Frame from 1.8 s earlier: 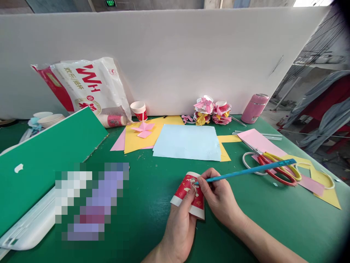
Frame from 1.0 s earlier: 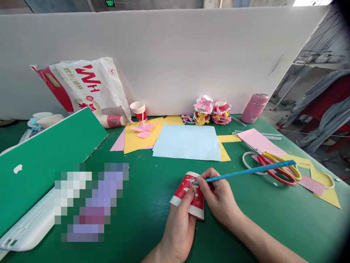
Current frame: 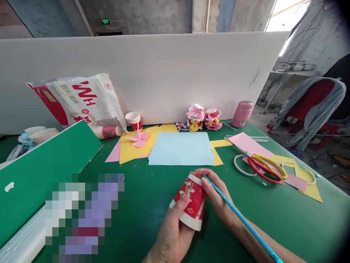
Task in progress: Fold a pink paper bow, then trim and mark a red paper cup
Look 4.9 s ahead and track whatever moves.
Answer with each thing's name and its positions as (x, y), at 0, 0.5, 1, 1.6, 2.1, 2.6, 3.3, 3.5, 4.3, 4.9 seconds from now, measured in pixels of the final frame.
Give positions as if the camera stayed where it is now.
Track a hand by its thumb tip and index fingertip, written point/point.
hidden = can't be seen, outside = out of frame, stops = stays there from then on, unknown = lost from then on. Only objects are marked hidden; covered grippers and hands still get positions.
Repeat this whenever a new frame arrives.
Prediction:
blue pencil: (241, 217) (262, 198) (246, 177) (236, 173) (237, 173) (238, 175) (238, 172) (235, 173) (239, 177) (238, 176)
right hand: (202, 179)/(197, 176) (215, 165)/(207, 161) (205, 173)/(201, 176) (196, 178)/(200, 187) (196, 179)/(199, 188) (195, 180)/(199, 189) (197, 181)/(200, 190) (196, 180)/(199, 189) stops

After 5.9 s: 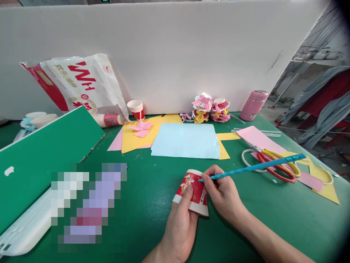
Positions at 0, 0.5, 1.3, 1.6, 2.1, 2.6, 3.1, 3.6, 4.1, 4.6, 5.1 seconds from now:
blue pencil: (251, 168) (247, 168) (259, 207) (246, 212) (273, 184) (249, 171) (248, 169) (251, 168) (250, 168) (249, 165) (244, 164)
right hand: (204, 174)/(206, 183) (201, 174)/(204, 183) (219, 162)/(214, 160) (209, 171)/(205, 166) (222, 161)/(211, 157) (206, 172)/(205, 180) (204, 173)/(206, 182) (203, 174)/(206, 184) (204, 174)/(207, 184) (205, 174)/(208, 183) (202, 173)/(205, 183)

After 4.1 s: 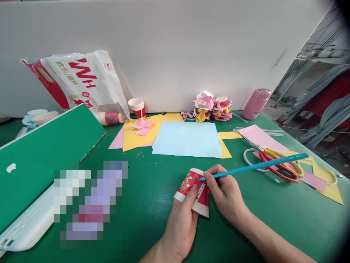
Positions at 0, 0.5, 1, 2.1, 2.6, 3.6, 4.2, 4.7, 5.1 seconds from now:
blue pencil: (253, 167) (252, 164) (247, 163) (245, 161) (244, 160) (244, 160) (243, 160) stops

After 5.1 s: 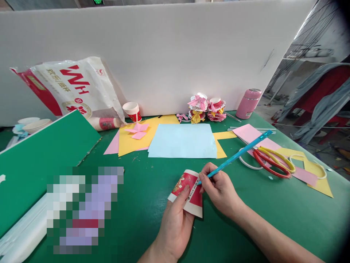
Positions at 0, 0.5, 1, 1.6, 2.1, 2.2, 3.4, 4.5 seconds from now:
blue pencil: (235, 157) (234, 157) (248, 206) (260, 204) (240, 164) (240, 165) (236, 164) (236, 163)
left hand: (188, 185)/(186, 177) (188, 185)/(188, 178) (188, 185)/(192, 181) (192, 186)/(188, 180) (191, 185)/(190, 177) stops
right hand: (200, 174)/(204, 182) (201, 174)/(204, 183) (216, 163)/(210, 159) (215, 162)/(206, 156) (200, 171)/(202, 179) (200, 171)/(202, 180) stops

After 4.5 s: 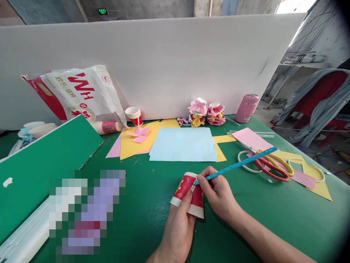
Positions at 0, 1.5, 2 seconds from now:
flattened red paper cup: (189, 194) (213, 182) (196, 190)
blue pencil: (236, 166) (274, 198) (249, 197)
right hand: (198, 176)/(202, 185) (225, 161)/(214, 156) (218, 161)/(212, 154)

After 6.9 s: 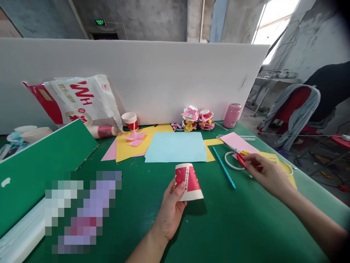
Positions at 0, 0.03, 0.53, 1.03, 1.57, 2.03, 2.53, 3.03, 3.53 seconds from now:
flattened red paper cup: (188, 182) (188, 182) (188, 183) (188, 183) (184, 171) (190, 175) (194, 173) (193, 175) (180, 167)
red and yellow scissors: (244, 158) (244, 158) (244, 158) (264, 146) (219, 157) (212, 164) stops
left hand: (184, 182)/(186, 175) (183, 182)/(186, 175) (183, 183)/(186, 177) (183, 183)/(186, 177) (184, 171)/(184, 166) (190, 175)/(190, 167) (180, 171)/(188, 166) (189, 179)/(189, 168) (177, 171)/(176, 163)
right hand: (245, 166)/(242, 161) (250, 164)/(248, 160) (251, 164)/(253, 162) (249, 157)/(254, 153) (206, 162)/(205, 158) (199, 170)/(202, 167) (200, 167)/(203, 166) (201, 167)/(202, 168) (202, 164)/(202, 169)

